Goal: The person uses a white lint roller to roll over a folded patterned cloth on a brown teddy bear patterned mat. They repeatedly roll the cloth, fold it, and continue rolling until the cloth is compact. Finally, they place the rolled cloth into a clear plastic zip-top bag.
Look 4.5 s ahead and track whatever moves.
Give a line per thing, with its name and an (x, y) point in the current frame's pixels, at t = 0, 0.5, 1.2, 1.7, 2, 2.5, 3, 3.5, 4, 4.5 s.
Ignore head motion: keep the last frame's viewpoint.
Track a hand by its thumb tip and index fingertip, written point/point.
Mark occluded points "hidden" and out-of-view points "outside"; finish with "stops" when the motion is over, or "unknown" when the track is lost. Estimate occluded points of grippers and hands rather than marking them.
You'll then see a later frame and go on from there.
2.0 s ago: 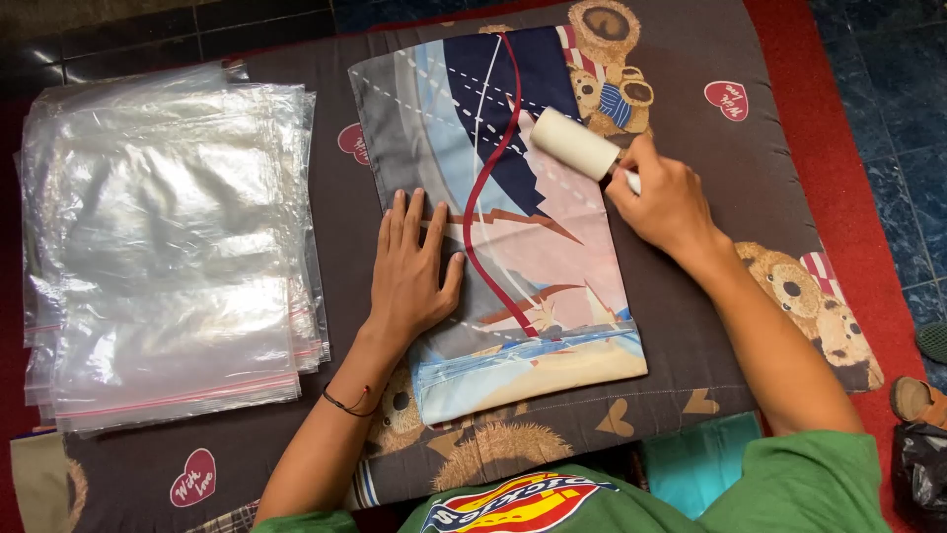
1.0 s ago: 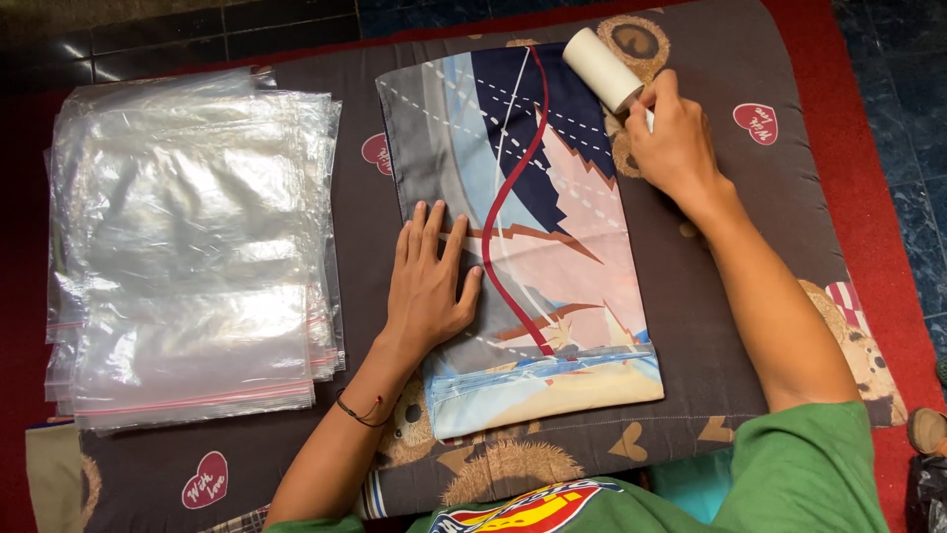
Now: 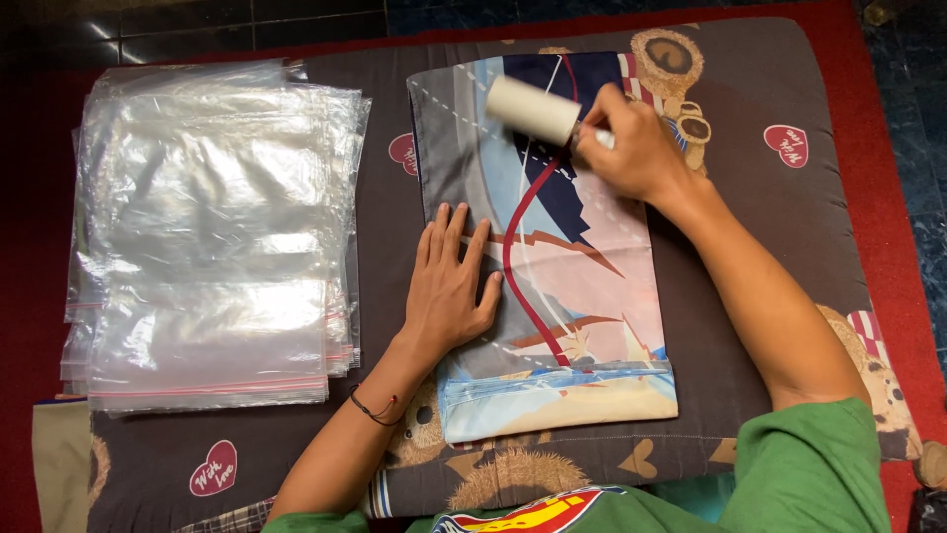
white lint roller: (536, 113) (506, 94) (453, 93) (404, 167) (516, 137) (437, 188) (538, 222) (433, 278) (560, 274) (450, 323)
left hand: (498, 273)/(488, 220) (496, 273)/(485, 222) (495, 276)/(483, 226) (427, 232)/(409, 195) (376, 218)/(361, 183) (389, 226)/(373, 192) (405, 235)/(396, 194) (402, 246)/(396, 202) (451, 242)/(452, 215) (433, 237)/(447, 216)
right hand: (585, 133)/(598, 124) (550, 111)/(563, 98) (497, 109)/(510, 100) (451, 198)/(460, 185) (547, 213)/(552, 183) (470, 260)/(471, 229) (556, 302)/(561, 272) (461, 337)/(461, 324) (563, 360)/(573, 332) (485, 391)/(484, 364)

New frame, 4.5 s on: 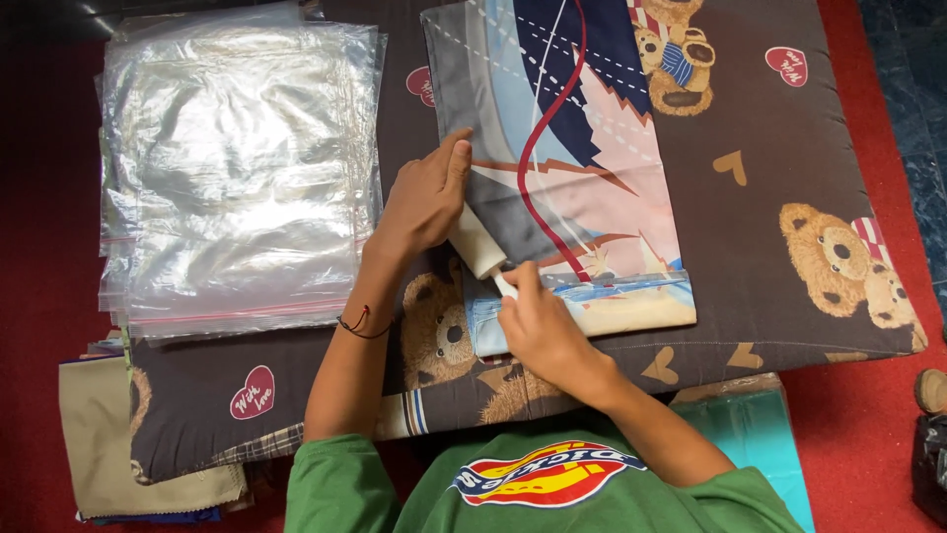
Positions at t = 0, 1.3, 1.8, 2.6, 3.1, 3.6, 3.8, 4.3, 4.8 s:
white lint roller: (475, 243) (525, 295) (568, 313) (649, 244) (648, 208) (590, 195) (590, 180) (665, 59) (584, 85)
left hand: (462, 141)/(470, 136) (513, 174)/(511, 176) (533, 232)/(524, 240) (528, 218)/(517, 204) (535, 214)/(531, 163) (526, 212)/(515, 161) stops
right hand: (512, 304)/(509, 282) (548, 369)/(553, 357) (604, 383)/(607, 368) (686, 312)/(692, 293) (690, 258)/(700, 244) (643, 239)/(648, 220) (637, 219)/(648, 203) (697, 121)/(709, 104) (631, 120)/(639, 104)

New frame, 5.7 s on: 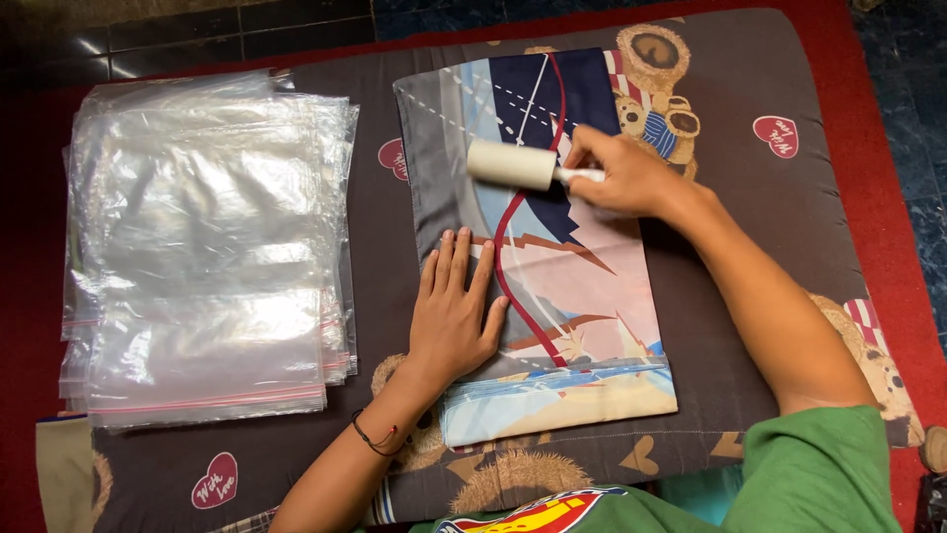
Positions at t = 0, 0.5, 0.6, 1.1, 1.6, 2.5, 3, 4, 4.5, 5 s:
white lint roller: (513, 166) (505, 100) (469, 146) (467, 95) (396, 171) (416, 265) (513, 288) (475, 400) (528, 423) (648, 366)
left hand: (506, 297)/(491, 242) (505, 296)/(490, 243) (505, 298)/(490, 243) (504, 300)/(490, 245) (481, 283)/(466, 249) (375, 277)/(368, 249) (411, 277)/(421, 243) (460, 333)/(473, 288) (478, 391)/(478, 390) (495, 397)/(488, 402)
right hand: (576, 185)/(571, 169) (559, 139)/(565, 123) (530, 170)/(527, 149) (515, 130)/(519, 113) (449, 209)/(451, 189) (458, 316)/(462, 296) (531, 359)/(536, 337) (497, 467)/(502, 449) (566, 496)/(569, 482) (664, 442)/(672, 425)

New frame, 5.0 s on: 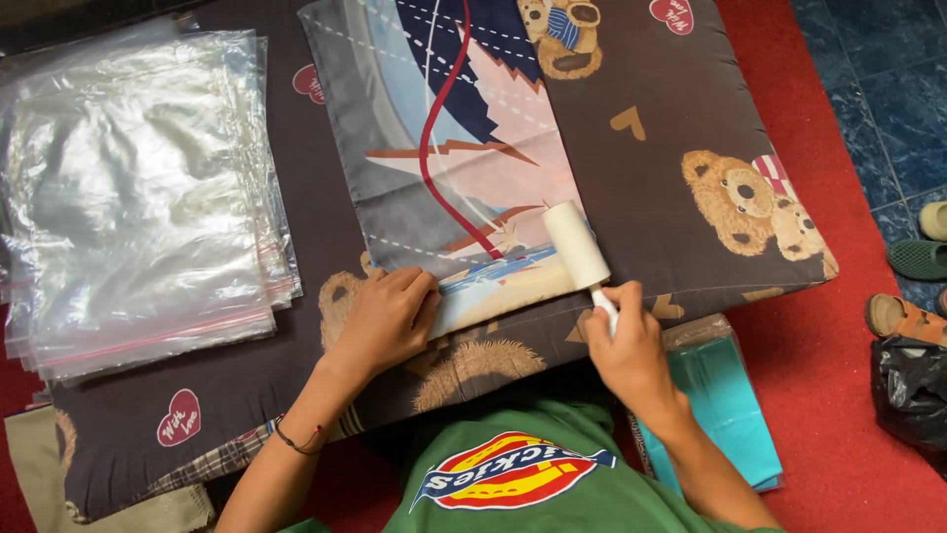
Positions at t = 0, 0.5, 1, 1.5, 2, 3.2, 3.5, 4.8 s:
white lint roller: (577, 247) (502, 246) (593, 171) (481, 193) (526, 114) (482, 55) (472, 95) (417, 24)
left hand: (434, 294)/(430, 301) (431, 207)/(419, 165) (441, 214)/(430, 165) (441, 215)/(430, 164) (389, 193)/(384, 152) (427, 213)/(407, 165) (428, 214)/(406, 164) (414, 206)/(391, 156)
right hand: (600, 313)/(606, 297) (553, 300)/(553, 283) (617, 237)/(625, 222) (535, 231)/(539, 213) (556, 177)/(560, 159) (524, 106)/(527, 88) (528, 128)/(530, 108) (461, 74)/(462, 55)

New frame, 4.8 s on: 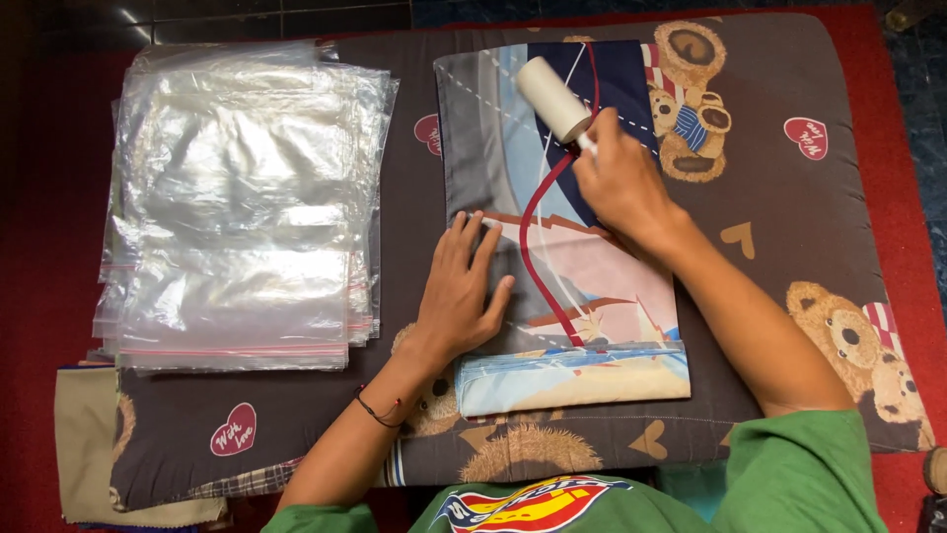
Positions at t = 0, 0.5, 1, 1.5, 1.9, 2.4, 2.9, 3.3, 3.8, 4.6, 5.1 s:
white lint roller: (555, 101) (464, 200) (488, 271) (544, 344) (490, 379) (598, 388) (707, 336) (628, 395) (681, 440) (714, 371) (694, 169)
folded patterned cloth: (559, 228) (559, 228) (559, 228) (559, 228) (559, 228) (559, 228) (559, 228) (559, 228) (571, 240) (563, 288) (561, 247)
left hand: (509, 277)/(500, 225) (425, 255)/(426, 233) (442, 278)/(457, 282) (467, 347)/(471, 340) (455, 379)/(460, 365) (508, 403)/(507, 393) (500, 400)/(503, 390) (486, 419)/(489, 397) (488, 401)/(486, 399) (462, 424)/(464, 420) (461, 245)/(461, 243)
right hand: (585, 157)/(590, 138) (509, 246)/(514, 224) (520, 330)/(521, 312) (573, 421)/(578, 401) (519, 449)/(523, 433) (632, 460)/(637, 442) (714, 402)/(736, 390) (665, 404)/(679, 393) (696, 398)/(696, 410) (692, 409)/(704, 415) (685, 233)/(699, 220)

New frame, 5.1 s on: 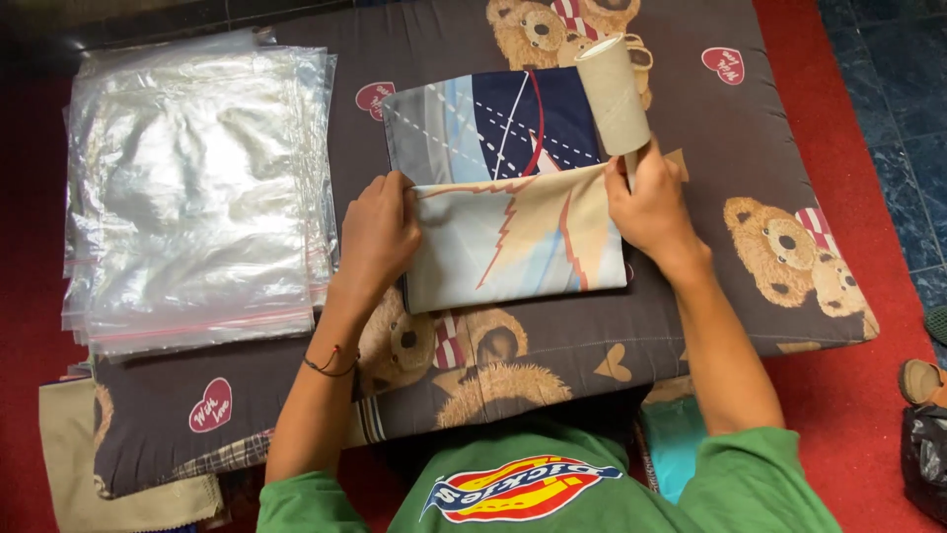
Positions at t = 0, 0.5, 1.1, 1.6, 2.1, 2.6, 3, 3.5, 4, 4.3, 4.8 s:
white lint roller: (614, 98) (594, 112) (510, 248) (594, 177) (534, 276) (627, 217) (557, 244) (458, 311) (445, 292) (437, 303) (436, 282)
left hand: (406, 196)/(407, 195) (404, 196)/(400, 189) (433, 204)/(448, 192) (439, 214)/(454, 192) (441, 214)/(455, 194) (441, 211)/(455, 193) (433, 200)/(442, 184) (415, 194)/(439, 182) (402, 190)/(434, 180) (385, 186)/(428, 177) (330, 179)/(374, 158)
right hand: (616, 160)/(628, 147) (601, 163)/(615, 151) (557, 301)/(559, 276) (612, 244)/(622, 230) (578, 331)/(580, 312) (639, 286)/(648, 277) (578, 309)/(586, 294) (507, 362)/(508, 342) (490, 343)/(490, 333) (494, 339)/(498, 326) (500, 277)/(487, 258)

